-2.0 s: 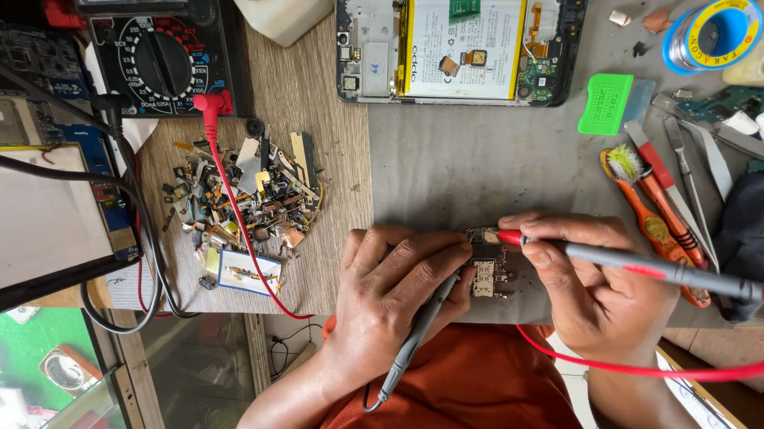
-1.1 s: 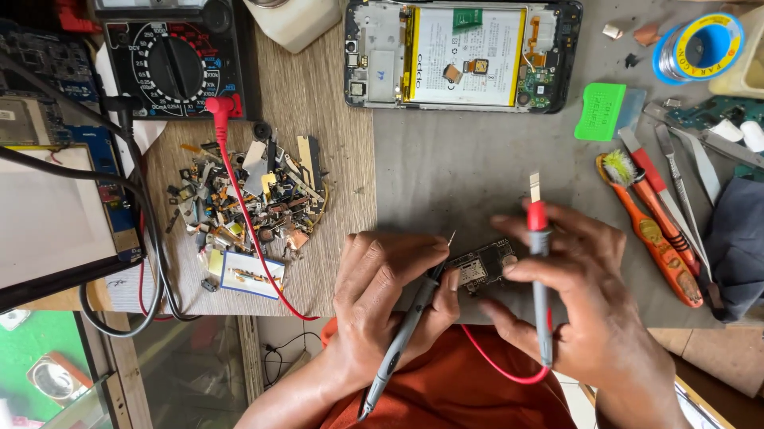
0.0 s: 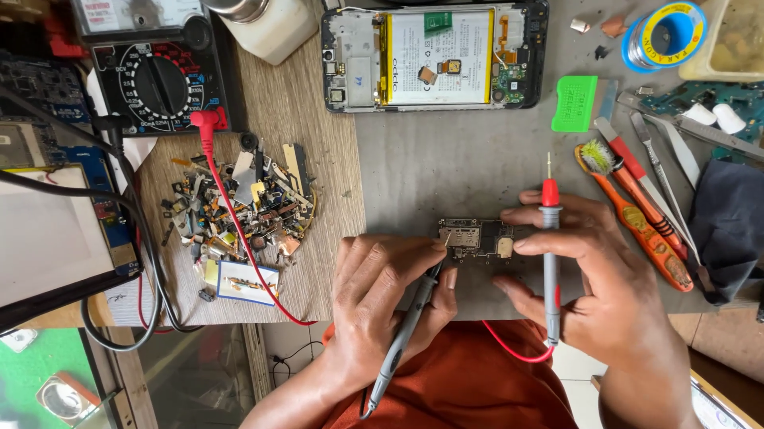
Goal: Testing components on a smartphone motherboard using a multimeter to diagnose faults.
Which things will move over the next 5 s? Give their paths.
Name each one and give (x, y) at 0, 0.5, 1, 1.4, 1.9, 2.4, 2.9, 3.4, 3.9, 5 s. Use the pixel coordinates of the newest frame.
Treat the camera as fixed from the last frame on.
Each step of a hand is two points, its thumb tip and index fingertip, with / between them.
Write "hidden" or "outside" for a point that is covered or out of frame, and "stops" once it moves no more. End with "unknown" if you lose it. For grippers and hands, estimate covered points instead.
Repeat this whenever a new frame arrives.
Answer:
gray multimeter probe with red tip and red lead: (552, 256) (545, 256) (541, 253) (544, 250) (620, 255) (654, 262) (652, 260) (646, 256) (630, 258) (541, 258)
gray multimeter probe with black lead: (406, 325) (414, 338) (420, 328) (418, 333) (417, 335) (409, 341) (414, 374) stops
left hand: (450, 271)/(443, 250) (462, 279)/(461, 262) (461, 274)/(459, 257) (461, 281)/(459, 267) (458, 278)/(461, 269) (459, 288)/(454, 276) (457, 319)/(464, 315) (465, 316)/(468, 312) stops
right hand: (495, 285)/(523, 247) (497, 268)/(516, 245) (492, 261)/(511, 240) (491, 261)/(510, 234) (595, 262)/(591, 209) (614, 248)/(618, 216) (601, 245)/(609, 217) (604, 238)/(594, 224) (567, 244)/(569, 224) (495, 250)/(491, 220)

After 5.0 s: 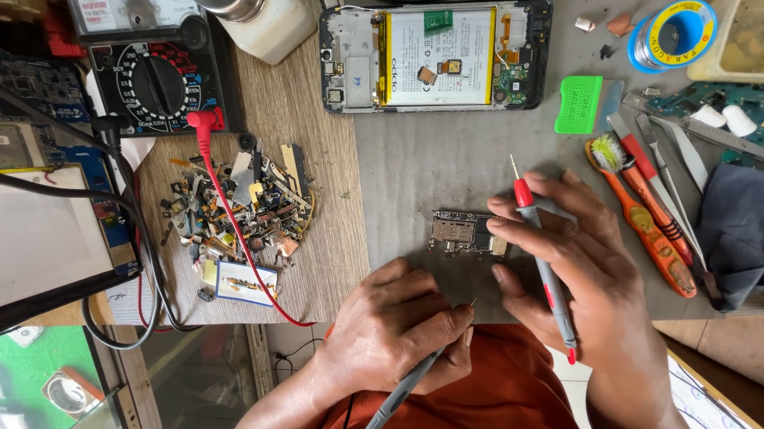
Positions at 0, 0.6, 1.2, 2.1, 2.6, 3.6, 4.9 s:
gray multimeter probe with red tip and red lead: (544, 262) (547, 264) (640, 269) (639, 277) (625, 273) stops
right hand: (498, 253)/(494, 223) (496, 253)/(497, 227) (545, 261)/(588, 237) (604, 266)/(589, 226) (586, 244)/(570, 217) (582, 239)/(564, 217) (575, 242)/(560, 214)

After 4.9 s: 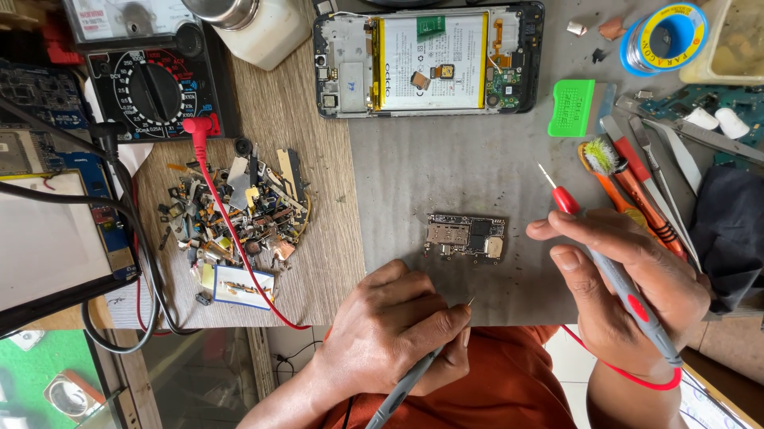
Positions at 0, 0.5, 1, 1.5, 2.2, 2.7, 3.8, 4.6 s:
gray multimeter probe with red tip and red lead: (614, 272) (611, 270) (609, 269) (554, 270) stops
right hand: (569, 245)/(554, 217) (563, 241)/(550, 219) (556, 245)/(551, 222) (483, 261)/(499, 219) stops

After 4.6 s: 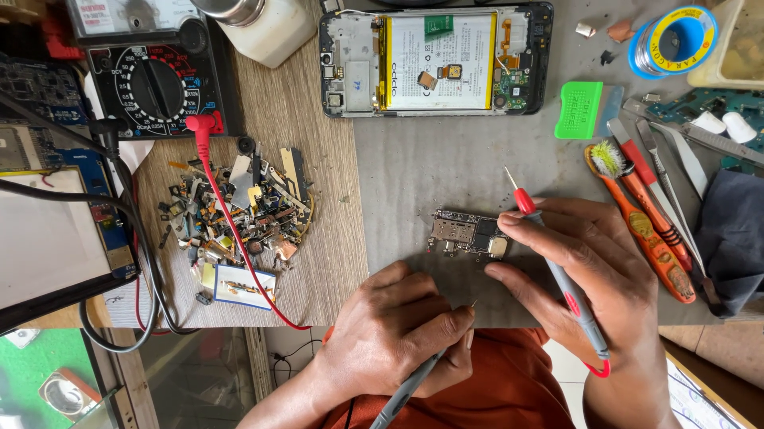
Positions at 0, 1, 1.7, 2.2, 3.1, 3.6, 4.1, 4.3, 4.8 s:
small smartphone motherboard: (469, 234) (478, 235) (476, 231) (475, 231) (475, 230) (478, 224) (472, 229) (504, 236) hidden
gray multimeter probe with red tip and red lead: (560, 272) (554, 271) (548, 273) (550, 278) (539, 265) (543, 266) (529, 260) (588, 274) hidden
gray multimeter probe with black lead: (417, 377) (415, 379) (415, 377) (415, 377) (415, 378) (416, 377) (392, 384) (341, 374) (230, 357)
left hand: (461, 320)/(466, 316) (460, 319)/(465, 318) (458, 318)/(463, 317) (459, 320)/(464, 319) (456, 319)/(459, 320) (460, 320)/(462, 319) (448, 328)/(457, 308) (388, 314)/(407, 282) unknown
right hand: (487, 257)/(505, 221) (478, 274)/(507, 231) (479, 269)/(499, 234) (479, 270)/(500, 239) (464, 290)/(504, 226) (484, 262)/(511, 229) (469, 261)/(502, 227) (503, 277)/(559, 244) unknown

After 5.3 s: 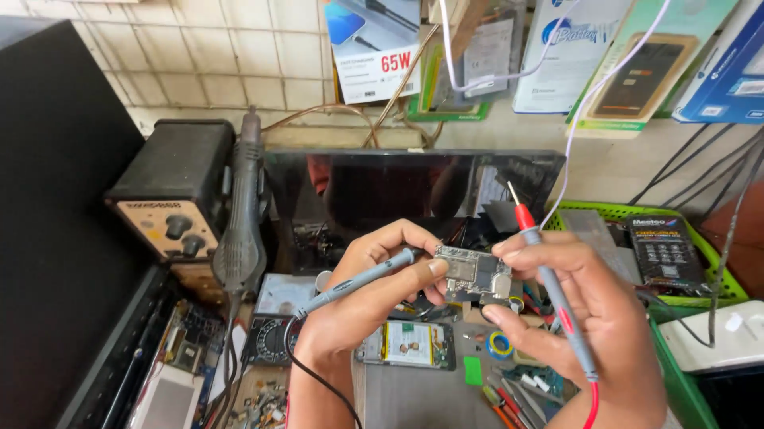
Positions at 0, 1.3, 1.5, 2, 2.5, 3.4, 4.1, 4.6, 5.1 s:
small smartphone motherboard: (473, 275) (470, 270) (470, 271) (469, 270) (468, 271) (446, 427) (434, 428) stops
gray multimeter probe with red tip and red lead: (555, 290) (550, 282) (548, 283) (548, 279) (547, 282) outside outside outside outside
gray multimeter probe with black lead: (358, 281) (368, 276) (367, 276) (367, 276) (366, 278) (307, 398) outside outside outside
left hand: (444, 264)/(442, 260) (447, 260)/(441, 261) (445, 260)/(441, 260) (443, 262)/(441, 261) (443, 263)/(440, 259) (411, 334)/(405, 314) outside outside outside
right hand: (492, 318)/(514, 266) (493, 305)/(512, 261) (493, 307)/(513, 263) (493, 304)/(512, 260) (490, 304)/(511, 261) outside outside/(491, 417) outside outside

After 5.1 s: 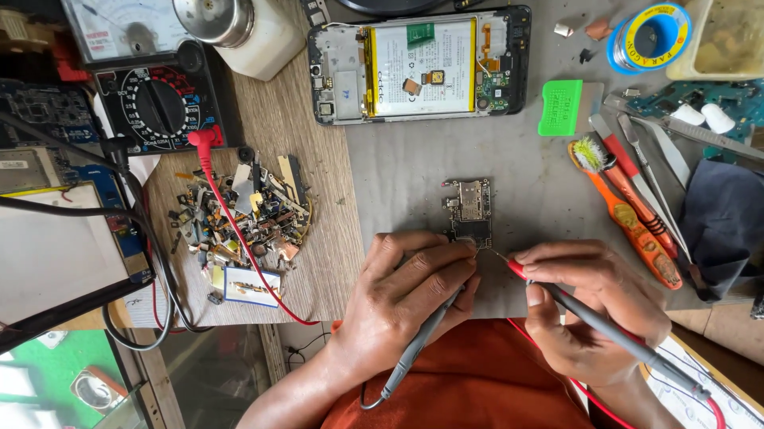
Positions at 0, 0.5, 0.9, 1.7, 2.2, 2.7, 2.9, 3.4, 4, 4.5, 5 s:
gray multimeter probe with red tip and red lead: (603, 324) (594, 320) (593, 321) (591, 321) (590, 321) (578, 307) (568, 280) (602, 313) stops
gray multimeter probe with black lead: (423, 334) (421, 335) (421, 335) (421, 334) (420, 333) (415, 350) (415, 348) (418, 347) stops
left hand: (477, 271)/(475, 265) (477, 272)/(472, 266) (477, 273)/(471, 267) (477, 271)/(473, 267) (477, 271)/(472, 266) (475, 283)/(471, 272) (467, 285)/(461, 276) (475, 281)/(472, 271) stops
right hand: (536, 273)/(527, 268) (526, 270)/(520, 266) (525, 271)/(519, 267) (526, 270)/(525, 278) (526, 269)/(521, 273) (537, 266)/(512, 256) (531, 274)/(516, 250) (517, 278)/(525, 266) (515, 273)/(519, 269) stops

